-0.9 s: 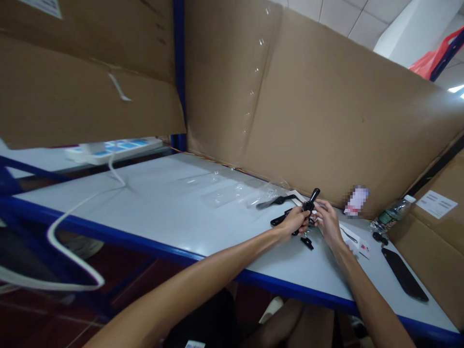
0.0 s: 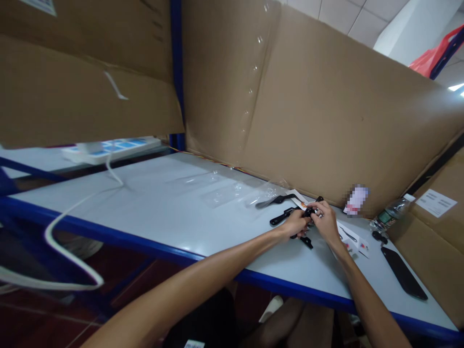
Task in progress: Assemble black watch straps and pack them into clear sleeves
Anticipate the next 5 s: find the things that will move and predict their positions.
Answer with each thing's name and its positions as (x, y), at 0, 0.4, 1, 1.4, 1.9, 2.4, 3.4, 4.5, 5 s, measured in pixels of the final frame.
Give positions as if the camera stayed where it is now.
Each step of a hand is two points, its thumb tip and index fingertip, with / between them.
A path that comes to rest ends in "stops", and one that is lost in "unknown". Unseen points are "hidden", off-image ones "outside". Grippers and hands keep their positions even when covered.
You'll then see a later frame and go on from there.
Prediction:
black watch strap: (307, 213) (307, 217) (307, 221) (308, 224) (309, 211) (274, 188) (284, 201) (274, 201) (274, 201)
small black watch case: (310, 211) (310, 214) (312, 218) (315, 222) (345, 202) (349, 216) (340, 225) stops
left hand: (312, 221)/(310, 221) (318, 222)/(311, 222) (317, 224)/(312, 224) (323, 230)/(314, 231) (315, 213)/(311, 220) (274, 193)/(273, 197) (292, 205)/(286, 208) (230, 232)/(226, 233) unknown
right hand: (315, 215)/(307, 207) (315, 216)/(312, 212) (316, 216)/(314, 214) (314, 221)/(315, 221) (347, 200)/(349, 201) (349, 215)/(348, 215) (358, 210)/(354, 209) (382, 257)/(382, 275) (350, 216)/(346, 215)

